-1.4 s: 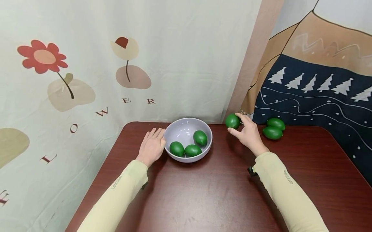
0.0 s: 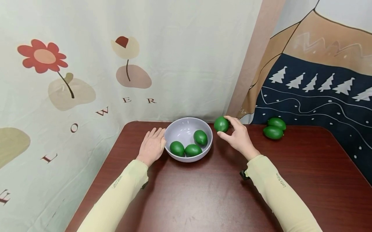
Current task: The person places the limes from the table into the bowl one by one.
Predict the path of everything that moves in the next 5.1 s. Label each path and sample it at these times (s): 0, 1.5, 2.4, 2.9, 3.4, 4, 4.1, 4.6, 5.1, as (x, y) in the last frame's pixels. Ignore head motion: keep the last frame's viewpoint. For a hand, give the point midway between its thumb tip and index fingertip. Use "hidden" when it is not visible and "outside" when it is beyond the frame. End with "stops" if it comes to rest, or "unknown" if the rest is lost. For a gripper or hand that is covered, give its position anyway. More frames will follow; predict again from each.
green lime: (221, 125) (210, 127) (202, 130) (198, 132) (195, 133) (192, 135) (192, 135) (189, 136) (188, 136)
right hand: (216, 125) (204, 128) (196, 131) (191, 133) (188, 134) (185, 135) (185, 135) (182, 137) (180, 137)

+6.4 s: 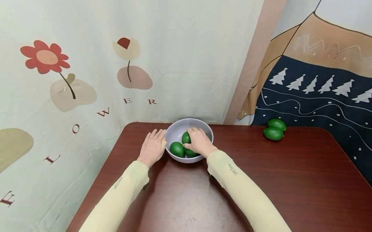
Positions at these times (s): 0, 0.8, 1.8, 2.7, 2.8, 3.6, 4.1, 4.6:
right hand: (180, 140) (180, 138) (181, 137) (189, 134) (190, 134) (200, 131) (208, 131) (215, 130)

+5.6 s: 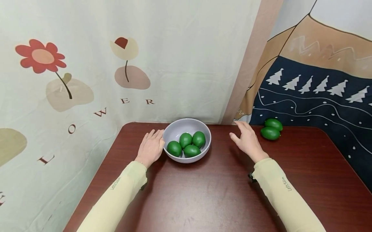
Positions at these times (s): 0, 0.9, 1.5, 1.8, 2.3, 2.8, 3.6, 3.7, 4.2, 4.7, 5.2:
right hand: (228, 128) (244, 127) (253, 128) (257, 128) (262, 129) (266, 130) (266, 133) (266, 133) (265, 134) (264, 134) (261, 133)

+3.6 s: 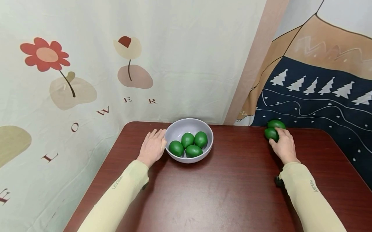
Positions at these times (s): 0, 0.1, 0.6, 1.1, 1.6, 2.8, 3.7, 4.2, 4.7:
green lime: (273, 134) (273, 134) (273, 135) (272, 136) (269, 135) (255, 131) (248, 129) (242, 128) (236, 127)
right hand: (269, 134) (269, 134) (268, 135) (267, 135) (264, 134) (250, 130) (243, 128) (238, 128) (232, 126)

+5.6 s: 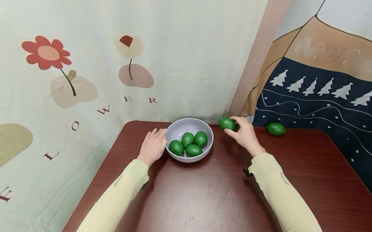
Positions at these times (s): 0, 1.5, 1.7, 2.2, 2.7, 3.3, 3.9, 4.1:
green lime: (228, 125) (207, 124) (205, 124) (201, 126) (198, 127) (195, 126) stops
right hand: (223, 125) (201, 124) (199, 124) (195, 125) (192, 126) (188, 125) stops

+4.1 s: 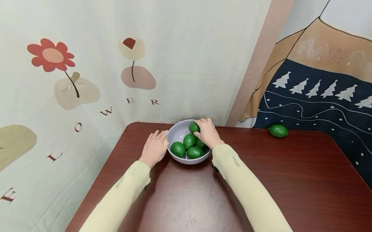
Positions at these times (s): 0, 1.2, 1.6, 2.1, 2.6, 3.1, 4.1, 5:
right hand: (189, 127) (196, 126) (199, 125) (206, 125) (216, 124) (226, 123) (253, 126) (271, 128)

